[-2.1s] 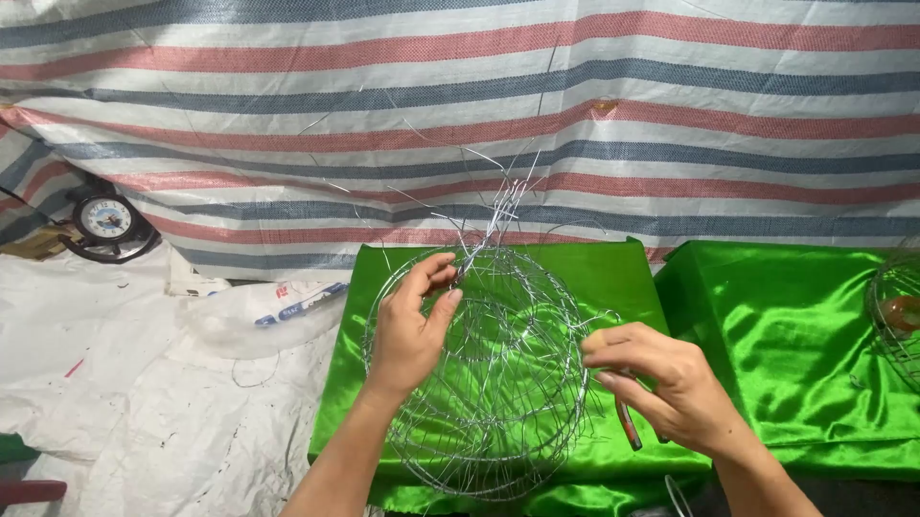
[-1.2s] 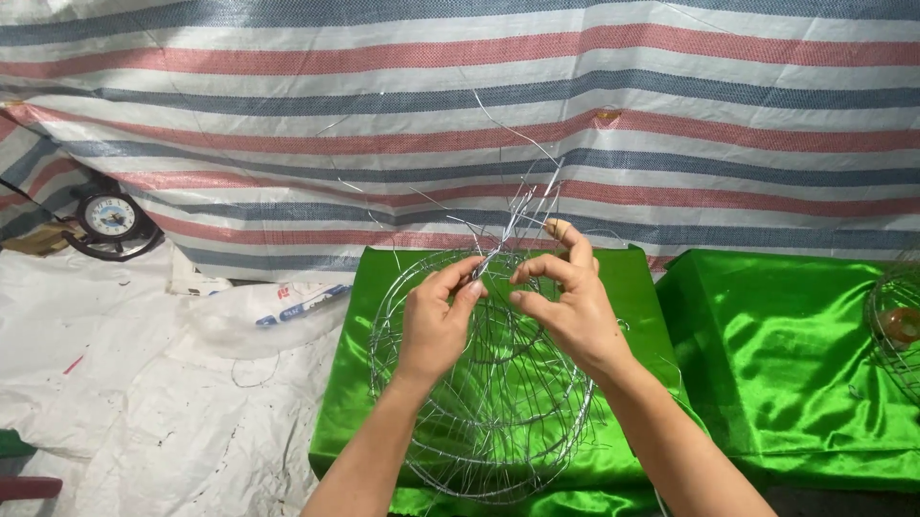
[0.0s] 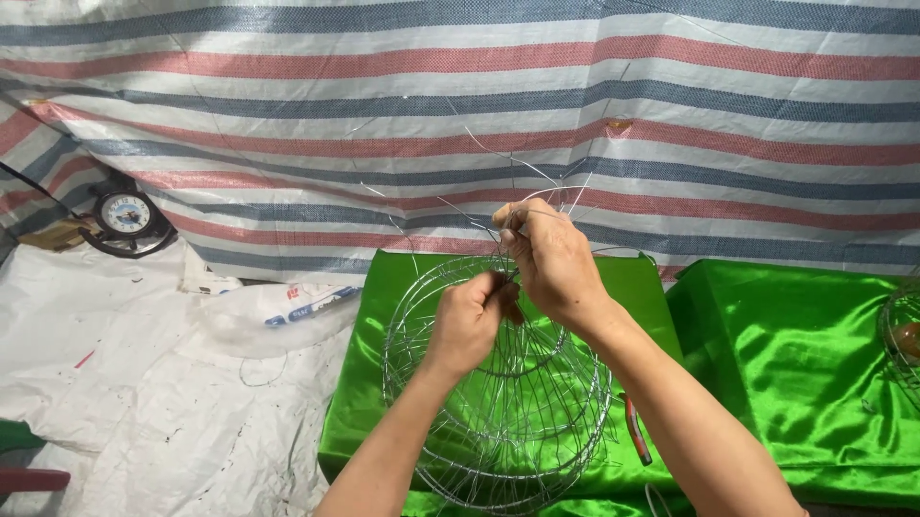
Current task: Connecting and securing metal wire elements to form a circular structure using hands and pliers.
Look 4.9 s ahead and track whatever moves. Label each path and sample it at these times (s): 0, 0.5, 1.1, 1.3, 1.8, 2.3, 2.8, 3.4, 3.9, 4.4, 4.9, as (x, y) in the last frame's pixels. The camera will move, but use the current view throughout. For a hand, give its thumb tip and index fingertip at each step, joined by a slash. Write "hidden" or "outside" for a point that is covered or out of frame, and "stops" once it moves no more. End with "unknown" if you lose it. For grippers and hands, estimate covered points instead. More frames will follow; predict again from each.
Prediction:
left hand: (516, 287)/(524, 303) (504, 285)/(514, 305) (509, 292)/(517, 314) (508, 293)/(517, 315) (514, 284)/(523, 305) (498, 290)/(514, 309) (504, 294)/(520, 309) (515, 305)/(528, 321) (514, 298)/(527, 308) (521, 303)/(533, 307) (540, 296)/(545, 275)
right hand: (503, 229)/(508, 237) (498, 237)/(502, 230) (571, 230)/(573, 218) (549, 272)/(554, 266) (525, 252)/(531, 232) (560, 222)/(547, 213) (536, 210)/(522, 201) (550, 222)/(542, 222) (588, 230)/(578, 223) (589, 275)/(588, 270) (631, 241)/(634, 255)

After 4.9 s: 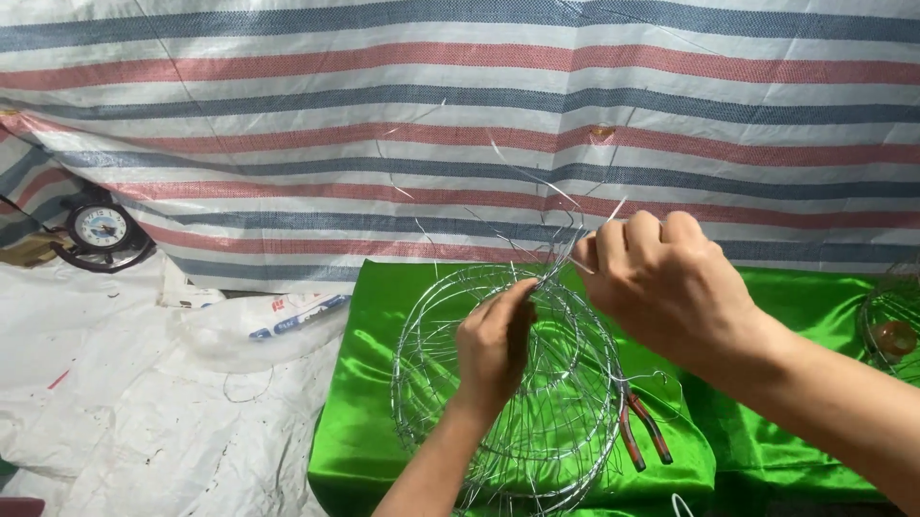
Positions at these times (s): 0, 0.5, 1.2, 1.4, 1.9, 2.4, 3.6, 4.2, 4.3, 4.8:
round wire cage frame: (507, 385) (509, 392) (530, 394) (533, 391) (523, 386) (520, 372) (532, 390) (529, 400) (529, 402) (533, 411)
left hand: (531, 305)/(535, 284) (543, 283)/(537, 288) (551, 276)/(549, 269) (562, 277)/(556, 275) (559, 271)/(552, 246) (578, 265)/(580, 251) (585, 281)/(587, 287) (593, 272)/(594, 264) (593, 275)/(598, 270) (612, 270)/(617, 294)
right hand: (620, 250)/(624, 263) (597, 238)/(603, 267) (565, 216)/(609, 208) (548, 217)/(600, 200) (611, 248)/(657, 248) (617, 270)/(638, 262) (606, 241)/(619, 242) (653, 322)/(635, 279) (644, 317)/(643, 280) (661, 291)/(678, 272)

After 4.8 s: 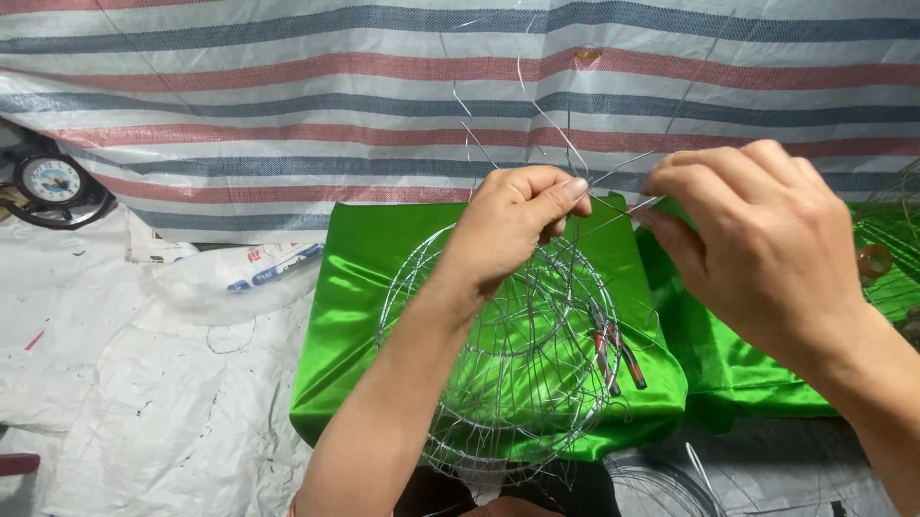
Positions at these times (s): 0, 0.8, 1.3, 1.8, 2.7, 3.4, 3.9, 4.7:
round wire cage frame: (499, 342) (505, 339) (475, 338) (463, 337) (477, 341) (504, 343) (511, 341) (506, 349)
left hand: (583, 189)/(588, 216) (526, 135)/(531, 182) (506, 180)/(521, 132) (498, 222)/(507, 268) (494, 246)/(513, 278) (505, 230)/(498, 190) (512, 235)/(516, 188) (475, 224)/(494, 210)
right hand: (635, 210)/(654, 187) (492, 339)/(483, 322) (479, 310)/(492, 306) (523, 283)/(513, 279) (527, 227)/(513, 197) (517, 254)/(526, 256) (522, 239)/(523, 238) (543, 242)/(531, 233)

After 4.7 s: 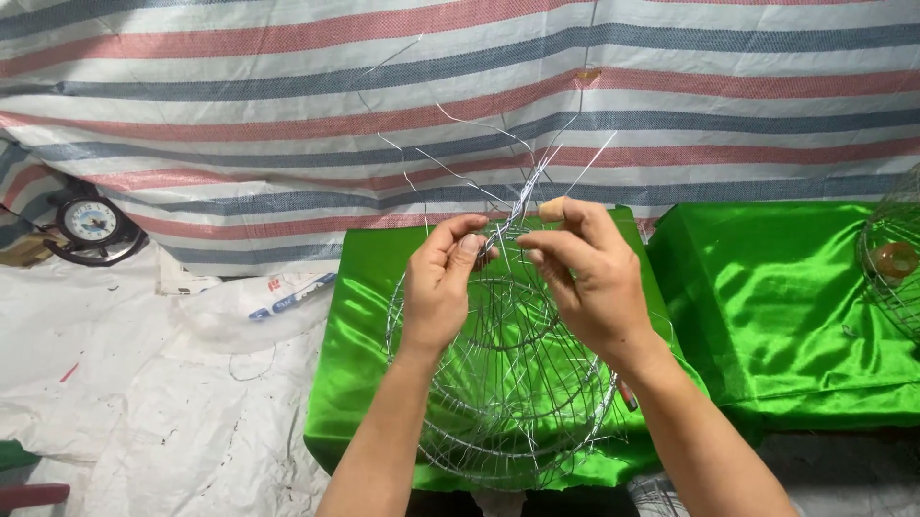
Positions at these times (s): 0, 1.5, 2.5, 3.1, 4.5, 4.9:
round wire cage frame: (503, 355) (518, 348) (515, 353) (469, 332) (457, 307) (459, 309)
left hand: (469, 235)/(487, 221) (489, 251)/(517, 274) (558, 205)/(554, 244) (473, 199)/(482, 205) (449, 227)/(474, 219) (436, 235)/(451, 206)
right hand: (533, 248)/(522, 240) (539, 221)/(555, 228) (546, 309)/(553, 305) (496, 315)/(494, 306) (488, 278)/(482, 257) (483, 275)/(474, 253)

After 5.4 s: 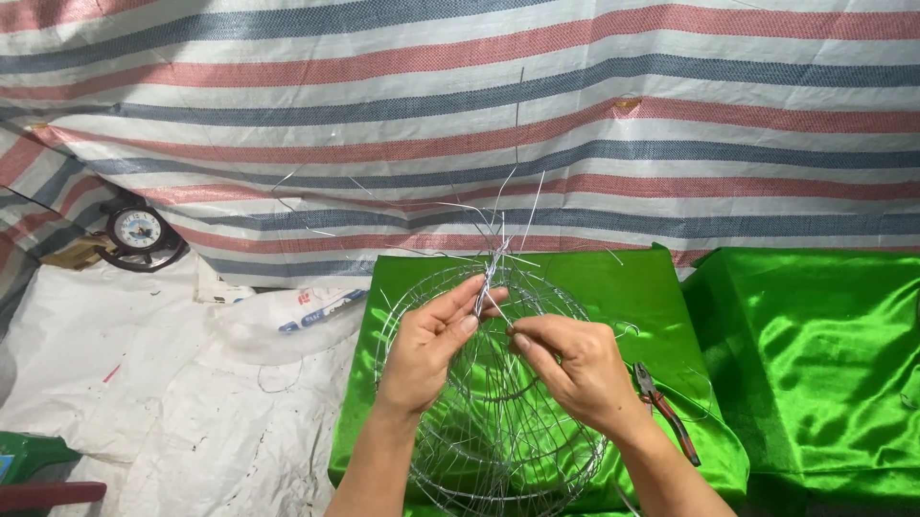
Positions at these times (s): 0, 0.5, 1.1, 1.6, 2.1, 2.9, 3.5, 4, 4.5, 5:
round wire cage frame: (493, 381) (498, 380) (499, 383) (496, 385) (497, 383) (504, 391) (508, 394) (500, 388) (493, 397) (487, 395)
left hand: (476, 323)/(480, 276) (480, 323)/(484, 278) (476, 327)/(480, 281) (473, 327)/(476, 280) (474, 327)/(478, 284) (475, 328)/(476, 288) (492, 331)/(488, 274) (486, 323)/(467, 302) (481, 321)/(492, 290) (479, 324)/(481, 300)
right hand: (515, 343)/(507, 335) (515, 340)/(537, 364) (512, 345)/(528, 368) (520, 339)/(495, 317) (515, 348)/(496, 314) (514, 342)/(498, 319) (510, 328)/(494, 318) (517, 345)/(504, 332) (527, 345)/(508, 329) (508, 328)/(493, 325)

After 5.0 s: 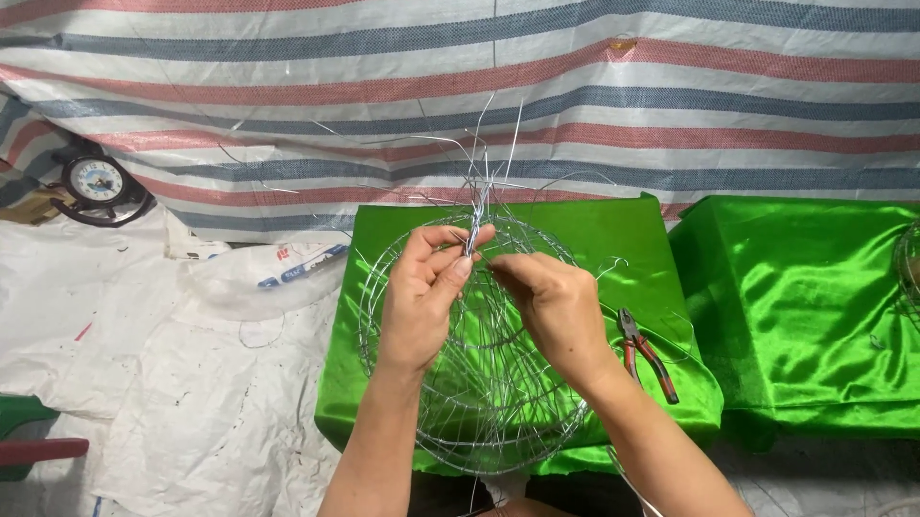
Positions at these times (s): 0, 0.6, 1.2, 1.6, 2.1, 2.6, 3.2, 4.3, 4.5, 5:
round wire cage frame: (477, 337) (481, 345) (480, 349) (482, 352) stops
left hand: (469, 264)/(471, 239) (466, 266)/(466, 241) (462, 266)/(465, 243) (466, 259)/(462, 245) (471, 254)/(464, 244) (464, 254)/(461, 241) (494, 265)/(467, 238) (494, 277)/(473, 242) (500, 283)/(481, 244) (492, 283)/(473, 246)
right hand: (500, 270)/(484, 267) (500, 310)/(500, 286) (492, 290)/(491, 273) (493, 288)/(488, 282) (507, 306)/(507, 289) (546, 311)/(534, 300) (520, 306)/(522, 318) (526, 336)/(522, 306) (520, 338)/(516, 306) (514, 335)/(501, 310)

